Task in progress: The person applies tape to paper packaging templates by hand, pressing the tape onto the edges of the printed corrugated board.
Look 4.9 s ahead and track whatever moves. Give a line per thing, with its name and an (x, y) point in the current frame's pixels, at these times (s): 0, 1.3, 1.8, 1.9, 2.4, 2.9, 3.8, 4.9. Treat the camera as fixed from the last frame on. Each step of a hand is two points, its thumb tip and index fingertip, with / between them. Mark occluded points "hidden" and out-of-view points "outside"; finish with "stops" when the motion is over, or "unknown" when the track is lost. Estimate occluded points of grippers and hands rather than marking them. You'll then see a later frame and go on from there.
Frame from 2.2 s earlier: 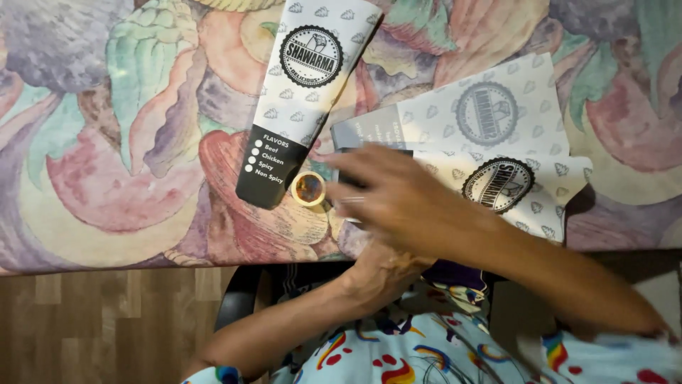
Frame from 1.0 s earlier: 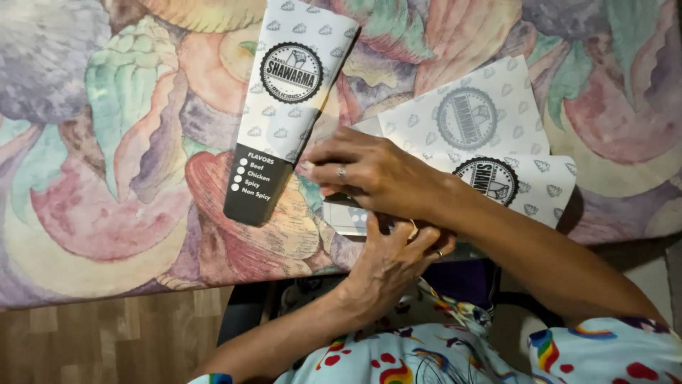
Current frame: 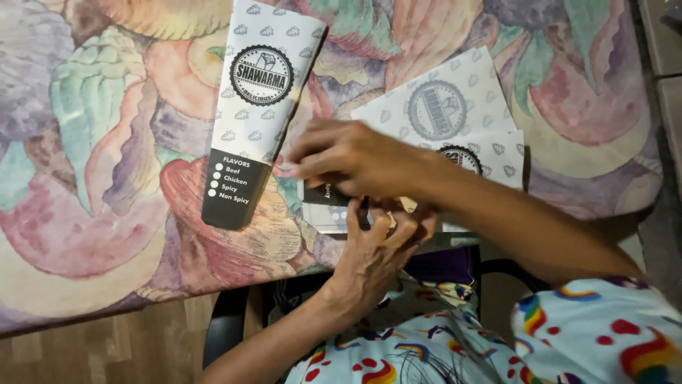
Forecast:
small round cream jar: hidden (518, 137) (539, 132) (542, 131) (561, 126) stops
folded shawarma paper sleeve: (437, 173) (417, 179) (433, 172) (414, 180) (422, 178) (430, 176) (259, 87) (261, 110)
left hand: (389, 249)/(433, 215) (411, 215)/(430, 200) (399, 232)/(423, 215) (388, 223)/(427, 202) (404, 226)/(434, 196) (412, 216)/(437, 195) (198, 95)/(204, 80) (279, 138)/(228, 123)
right hand: (322, 166)/(286, 177) (519, 159)/(520, 140) (310, 194)/(306, 189) (439, 174)/(382, 160) (551, 129)/(561, 110) (483, 217)/(484, 214) (504, 198)/(506, 191) (473, 230)/(478, 222)

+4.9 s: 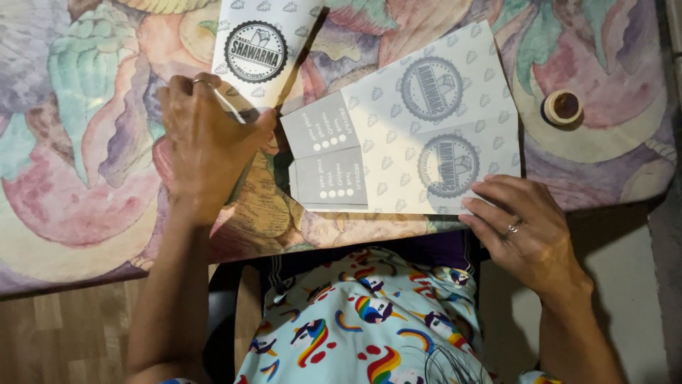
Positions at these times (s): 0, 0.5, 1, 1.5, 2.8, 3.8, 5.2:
left hand: (268, 116)/(218, 99) (288, 138)/(267, 122) (360, 208)/(354, 191) (358, 209)/(354, 190) (356, 204)/(353, 190) (352, 198)/(356, 190) (351, 207)/(351, 199)
right hand: (461, 213)/(466, 205) (462, 212)/(465, 204) (461, 212)/(465, 198) (465, 213)/(466, 200) (458, 216)/(465, 199) (384, 202)/(389, 201) (389, 198)/(391, 200)

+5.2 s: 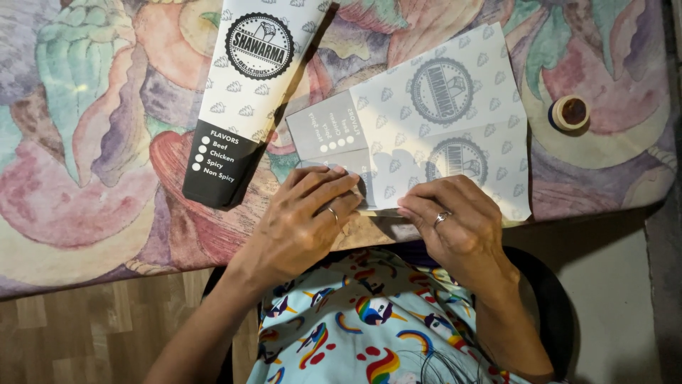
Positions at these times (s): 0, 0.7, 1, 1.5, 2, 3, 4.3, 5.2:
left hand: (361, 210)/(361, 203) (335, 205)/(327, 204) (333, 205)/(324, 202) (328, 191)/(315, 197) (328, 188)/(313, 196) (343, 224)/(365, 200) (340, 213)/(450, 208) (352, 211)/(447, 205)
right hand: (400, 202)/(402, 204) (389, 205)/(389, 206) (392, 206)/(393, 207) (392, 192)/(393, 196) (393, 195)/(395, 197) (431, 199)/(434, 203) (462, 201)/(471, 201) (497, 202)/(521, 200)

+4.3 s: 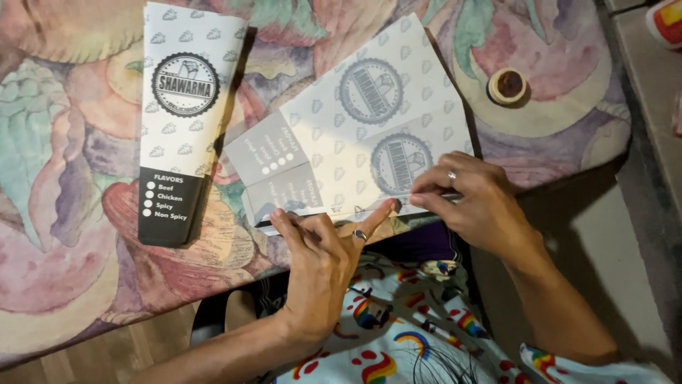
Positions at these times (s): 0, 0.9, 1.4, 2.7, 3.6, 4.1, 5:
small round cream jar: (507, 86) (507, 86) (513, 76) (416, 204) (396, 202) (354, 213) (350, 213)
flat shawarma paper template: (360, 141) (361, 141) (359, 140) (359, 140) (355, 139) (349, 137) (344, 139)
left hand: (293, 229)/(394, 206) (303, 225)/(392, 202) (296, 227)/(396, 200) (323, 229)/(396, 198) (361, 231)/(388, 192) (348, 240)/(334, 210) (341, 253)/(317, 206)
right hand: (410, 195)/(417, 194) (450, 188)/(471, 183) (492, 78)/(504, 72) (405, 221)/(410, 208) (386, 216)/(391, 203) (341, 228)/(345, 222) (338, 229)/(340, 195)

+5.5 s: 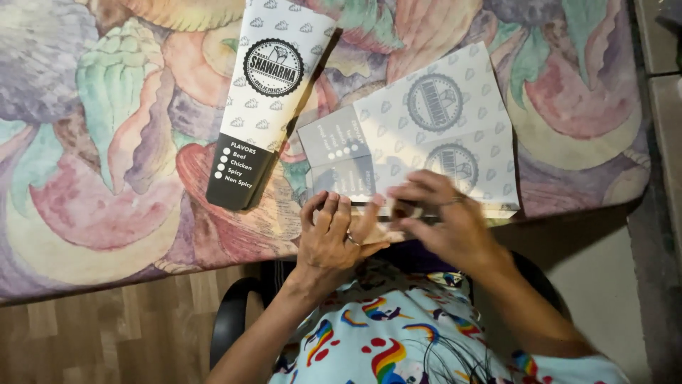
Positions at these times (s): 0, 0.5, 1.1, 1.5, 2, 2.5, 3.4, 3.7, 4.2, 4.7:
small round cream jar: (402, 207) (364, 205) hidden hidden hidden hidden hidden hidden hidden hidden
flat shawarma paper template: (416, 144) (416, 145) (418, 154) (422, 151) (417, 148) (420, 150) (417, 154) stops
left hand: (390, 239)/(377, 199) (399, 250)/(383, 201) (401, 224)/(397, 207) (347, 210)/(346, 193) (389, 214)/(393, 208) (354, 232)/(358, 220) (355, 221)/(353, 212) (349, 238)/(347, 224) (340, 218)/(332, 202) (329, 206)/(330, 194)
right hand: (398, 220)/(401, 188) (409, 226)/(416, 215) (414, 225)/(417, 209) (419, 220)/(420, 211) (422, 224)/(423, 214) stops

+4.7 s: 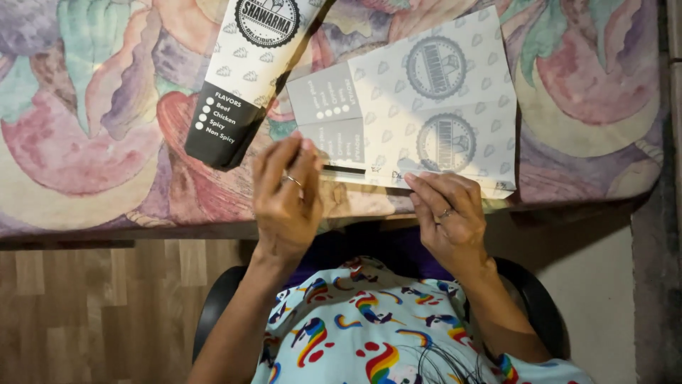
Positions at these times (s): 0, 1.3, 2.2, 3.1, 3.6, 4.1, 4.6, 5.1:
flat shawarma paper template: (411, 112) (409, 113) (388, 88) (408, 130) (424, 123) (421, 115) (415, 119) (419, 106)
left hand: (311, 159)/(312, 145) (346, 168)/(342, 147) (326, 167)/(335, 145) (337, 170)/(336, 154) (347, 170)/(344, 151) (345, 168)/(346, 154) (348, 174)/(343, 156) (426, 189)/(433, 168)
right hand: (413, 190)/(407, 177) (426, 192)/(416, 181) (407, 213)/(407, 192) (448, 252)/(447, 248) (465, 263)/(463, 267) (473, 283)/(484, 295) (417, 207)/(413, 205) (418, 195)/(427, 178)

